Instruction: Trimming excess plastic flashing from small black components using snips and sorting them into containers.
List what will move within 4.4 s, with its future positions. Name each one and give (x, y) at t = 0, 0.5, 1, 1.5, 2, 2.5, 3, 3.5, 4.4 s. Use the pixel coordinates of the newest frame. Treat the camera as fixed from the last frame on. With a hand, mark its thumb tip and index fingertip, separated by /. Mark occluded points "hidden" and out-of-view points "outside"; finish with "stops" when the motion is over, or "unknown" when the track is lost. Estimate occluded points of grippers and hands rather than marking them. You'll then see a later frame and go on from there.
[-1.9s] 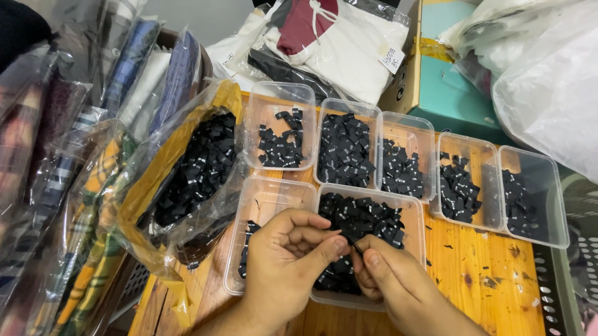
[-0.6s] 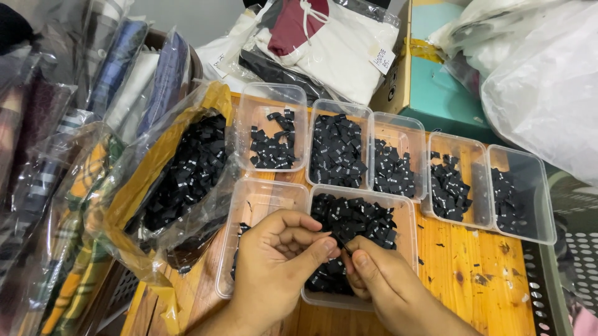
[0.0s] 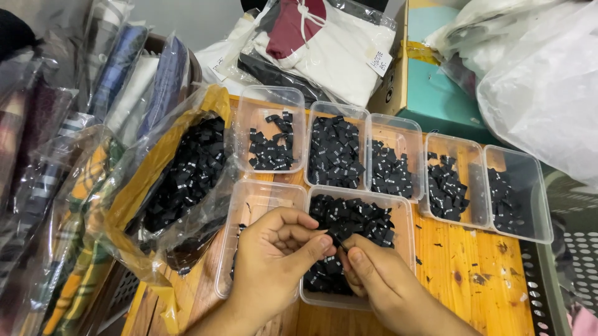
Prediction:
black thread snips: (340, 245) (370, 242) (388, 242) (383, 243) (386, 232) (380, 246) (351, 249) (351, 250) (345, 250)
small black size label: (328, 232) (333, 235) (346, 250) (344, 252) (345, 244) (331, 245) stops
left hand: (329, 240)/(317, 227) (334, 246)/(320, 228) (338, 259)/(344, 234) (330, 263)/(344, 234) (349, 262)/(342, 246) (331, 250)/(328, 247) (331, 243)/(334, 236) (332, 246)/(335, 243) (330, 247)/(333, 243)
right hand: (350, 249)/(353, 280) (381, 237)/(355, 251) (362, 256)/(355, 236) (357, 255)/(351, 243) (353, 252)/(359, 248) (389, 244)/(360, 257) (360, 264)/(348, 256) (356, 266)/(349, 258) (351, 263)/(342, 257)

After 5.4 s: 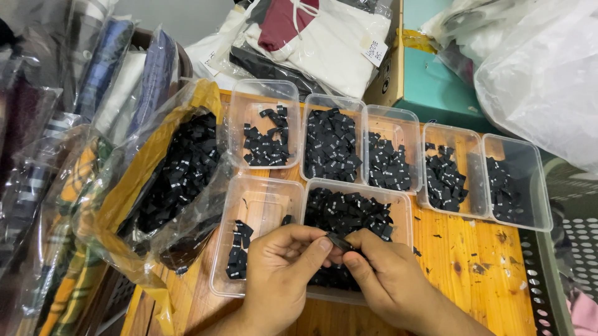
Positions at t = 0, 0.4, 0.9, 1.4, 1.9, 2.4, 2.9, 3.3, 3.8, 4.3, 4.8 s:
black thread snips: (343, 244) (354, 231) (344, 246) (342, 246) (382, 246) (383, 240) (384, 219) (394, 236) (542, 224) (537, 212) (441, 241)
small black size label: (331, 237) (334, 236) (332, 241) (332, 240) (347, 242) (348, 248) (347, 237) (351, 244) hidden hidden hidden
left hand: (326, 242)/(327, 239) (331, 243)/(335, 239) (330, 247)/(331, 244) (331, 246)/(334, 247) (338, 247)/(342, 235) (349, 259)/(344, 236) (344, 255)/(336, 231) (345, 259)/(342, 240) (319, 250)/(320, 242) (332, 223)/(333, 218) (341, 257)/(352, 251)
right hand: (348, 258)/(340, 252) (365, 244)/(358, 256) (353, 257)/(344, 261) (352, 257)/(346, 260) (360, 249)/(356, 238) (359, 248)/(352, 245) (368, 233)/(355, 225) (361, 242)/(361, 243) (520, 213)/(518, 214) (525, 208)/(527, 208) (421, 234)/(418, 215)

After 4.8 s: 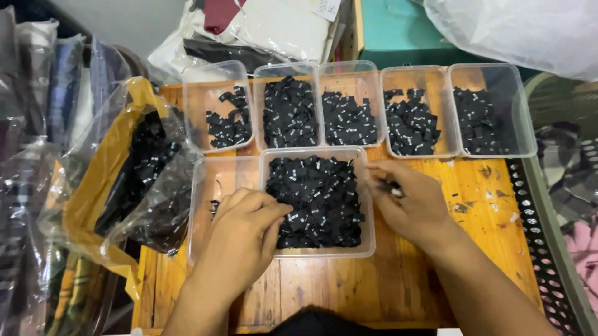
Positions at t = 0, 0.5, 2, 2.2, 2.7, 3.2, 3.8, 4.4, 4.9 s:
black thread snips: (391, 187) (403, 180) (345, 192) (344, 190) (377, 180) (364, 198) (330, 211) (327, 216) (324, 215)
small black size label: hidden hidden (309, 191) (306, 191) (334, 196) (315, 199) (300, 201) (298, 205) (298, 206)
left hand: (278, 218)/(291, 210) (302, 218)/(316, 217) (296, 199)/(309, 179) (293, 200)/(307, 178) (309, 213)/(311, 186) (307, 206)/(310, 196) (298, 204)/(304, 198) (296, 207)/(300, 205) (296, 207)/(300, 205)
right hand: (370, 183)/(366, 165) (381, 173)/(379, 157) (322, 197)/(321, 179) (319, 194)/(315, 190) (340, 197)/(340, 197) (330, 208)/(324, 195) (334, 224)/(329, 220) (331, 226)/(325, 219) (328, 226)/(324, 219)

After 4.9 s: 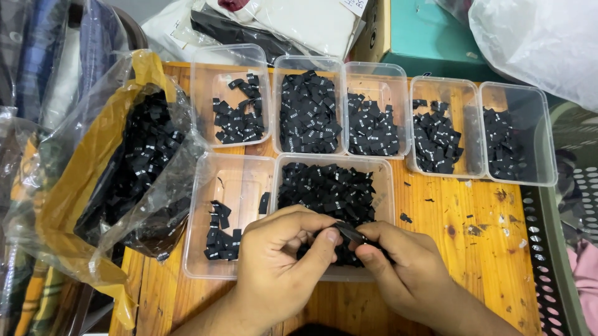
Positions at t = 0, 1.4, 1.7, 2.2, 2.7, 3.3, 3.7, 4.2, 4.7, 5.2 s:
black thread snips: (355, 236) (356, 236) (356, 236) (356, 237) (356, 236) (380, 217) (405, 222) (412, 231) (414, 224) (409, 227)
small black size label: (338, 230) (339, 228) (340, 229) (343, 230) (344, 231) (352, 246) (367, 242) (363, 241) stops
left hand: (336, 230)/(340, 228) (337, 231)/(341, 231) (338, 233)/(342, 233) (339, 233)/(344, 235) (340, 233)/(347, 232) (363, 257)/(376, 263) (365, 276)/(383, 274) (363, 256)/(347, 241) (350, 247)/(353, 236) (350, 245)/(354, 236)
right hand: (362, 250)/(352, 240) (365, 250)/(353, 240) (364, 252)/(353, 241) (365, 251)/(354, 245) (364, 252)/(353, 243) (382, 231)/(356, 239) (376, 241)/(374, 247) (373, 242)/(363, 240) (374, 239)/(366, 232) (368, 242)/(365, 238)

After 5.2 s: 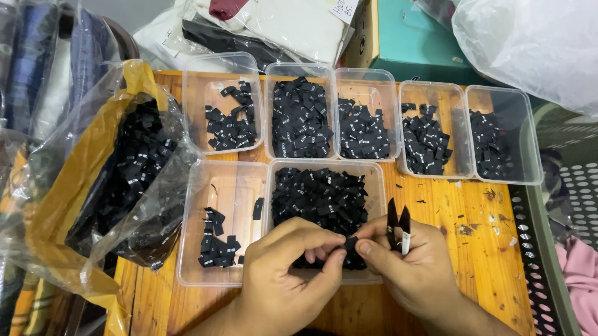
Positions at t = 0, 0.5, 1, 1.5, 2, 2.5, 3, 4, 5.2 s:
black thread snips: (399, 229) (410, 222) (402, 222) (393, 220) (396, 225) (390, 239) (383, 248) (388, 236) (388, 229)
small black size label: (350, 244) (353, 237) (352, 239) (352, 243) (347, 244) (344, 251) (341, 254) (342, 249) (341, 248)
left hand: (341, 248)/(344, 239) (329, 242)/(339, 231) (342, 247)/(344, 227) (337, 249)/(348, 244) (332, 250)/(336, 227) (330, 254)/(337, 236) (328, 255)/(338, 236) (333, 253)/(333, 230) (336, 251)/(329, 227)
right hand: (360, 244)/(357, 240) (370, 236)/(365, 238) (364, 237)/(360, 236) (362, 239)/(360, 242) (364, 242)/(360, 239) (356, 250)/(353, 243) (344, 263)/(342, 246) (350, 252)/(348, 246) (352, 249)/(352, 247)

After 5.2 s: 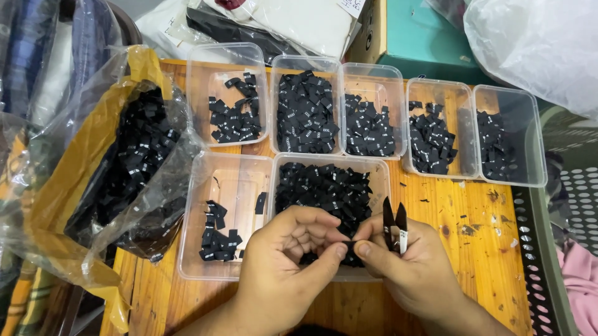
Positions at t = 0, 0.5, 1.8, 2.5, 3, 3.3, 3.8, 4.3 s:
left hand: (344, 248)/(338, 223) (347, 253)/(342, 225) (345, 255)/(337, 222) (344, 250)/(342, 247) (339, 258)/(343, 256) (355, 255)/(347, 246) (346, 248)/(344, 240) (349, 249)/(347, 243)

